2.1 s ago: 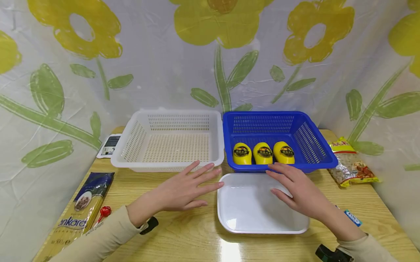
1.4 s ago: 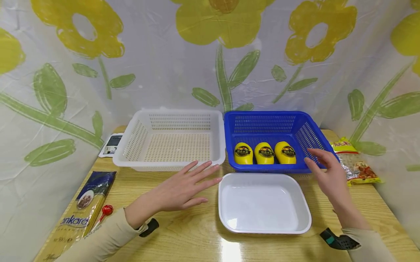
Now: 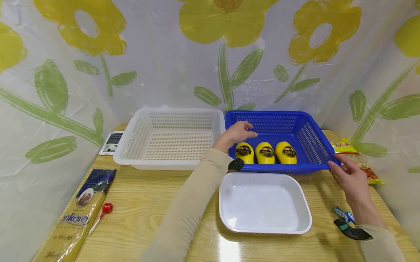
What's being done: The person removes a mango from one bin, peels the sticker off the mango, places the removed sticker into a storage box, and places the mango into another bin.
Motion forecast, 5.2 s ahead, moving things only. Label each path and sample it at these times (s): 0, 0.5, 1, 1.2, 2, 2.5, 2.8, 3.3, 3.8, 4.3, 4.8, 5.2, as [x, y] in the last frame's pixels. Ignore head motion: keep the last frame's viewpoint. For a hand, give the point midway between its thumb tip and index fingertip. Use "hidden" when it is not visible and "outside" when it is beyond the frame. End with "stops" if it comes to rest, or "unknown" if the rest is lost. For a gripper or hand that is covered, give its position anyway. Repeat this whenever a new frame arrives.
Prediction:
yellow mango: [245, 154] [245, 154] [246, 155] [247, 153] [248, 151] [250, 150] [250, 150] [251, 148] [255, 142] [255, 135] [234, 141] [212, 182]
black and gold sticker: [243, 151] hidden hidden hidden hidden [255, 145] [255, 145] [255, 144] [258, 136] [255, 129] [236, 137] [211, 178]
left hand: [249, 130] [251, 147] [247, 148] [247, 146] [248, 148] [249, 145] [250, 146] [251, 146] [255, 139] [254, 130] [233, 139] [209, 178]

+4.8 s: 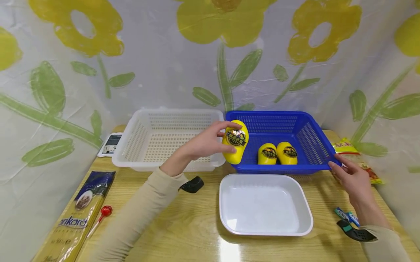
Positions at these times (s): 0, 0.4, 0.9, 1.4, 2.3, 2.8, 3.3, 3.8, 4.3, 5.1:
yellow mango: [235, 142] [213, 183] [189, 213] [192, 210] stops
black and gold sticker: [236, 138] [211, 179] [189, 208] [193, 206] [193, 205] stops
left hand: [233, 140] [209, 179] [188, 207] [193, 205] [192, 203] [192, 202] stops
right hand: [325, 158] [324, 158] [323, 159] [325, 159] [247, 174] [207, 197] [197, 200] [192, 200] stops

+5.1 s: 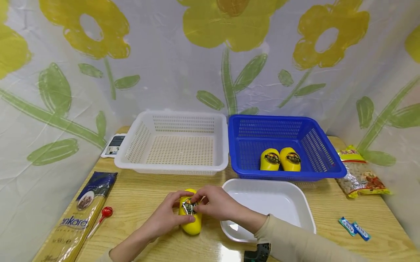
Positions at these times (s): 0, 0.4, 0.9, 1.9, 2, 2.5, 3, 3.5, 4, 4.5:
black and gold sticker: [190, 207] [190, 207] [190, 206] [237, 208] stops
left hand: [191, 204] [191, 204] [190, 203] [191, 203] [191, 204] [191, 204] [191, 204] [191, 204] [190, 202] [181, 195]
right hand: [190, 204] [190, 203] [190, 202] [232, 205] [234, 205] [233, 204] [234, 207] [233, 210] [228, 195] [227, 187]

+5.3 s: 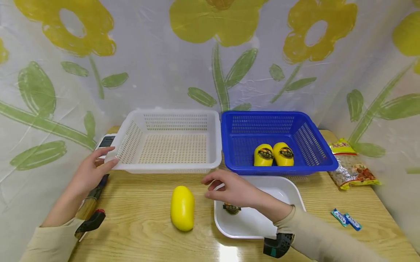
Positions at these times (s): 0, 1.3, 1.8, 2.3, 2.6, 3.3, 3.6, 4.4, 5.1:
yellow mango: [182, 208] [177, 207] [167, 204] [167, 204] [167, 204] [172, 199] [186, 177] [187, 135] [186, 149]
right hand: [199, 187] [165, 200] [154, 196] [153, 196] [154, 197] [161, 192] [178, 169] [179, 128] [178, 142]

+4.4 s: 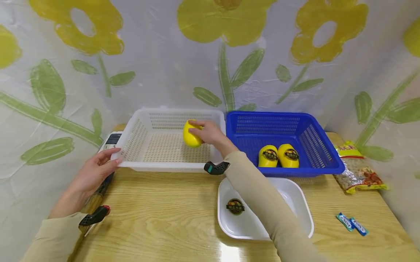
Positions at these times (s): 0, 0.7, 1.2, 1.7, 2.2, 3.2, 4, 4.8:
yellow mango: [192, 134] [190, 148] [191, 147] [194, 145] stops
left hand: [119, 155] [119, 155] [119, 155] [119, 154] [119, 155] [118, 153] [158, 128] [224, 142]
right hand: [184, 127] [182, 141] [184, 142] [185, 134] [227, 128] [340, 164] [327, 160] [326, 160]

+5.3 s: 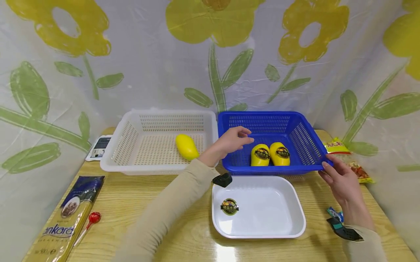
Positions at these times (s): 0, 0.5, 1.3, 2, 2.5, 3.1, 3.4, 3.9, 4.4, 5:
yellow mango: [260, 156] [260, 156] [260, 154] [252, 152] [252, 152] [253, 145] [249, 151] [221, 175] [192, 202] [183, 206]
left hand: [247, 137] [252, 137] [259, 152] [251, 150] [253, 151] [254, 141] [251, 148] [221, 173] [192, 199] [185, 201]

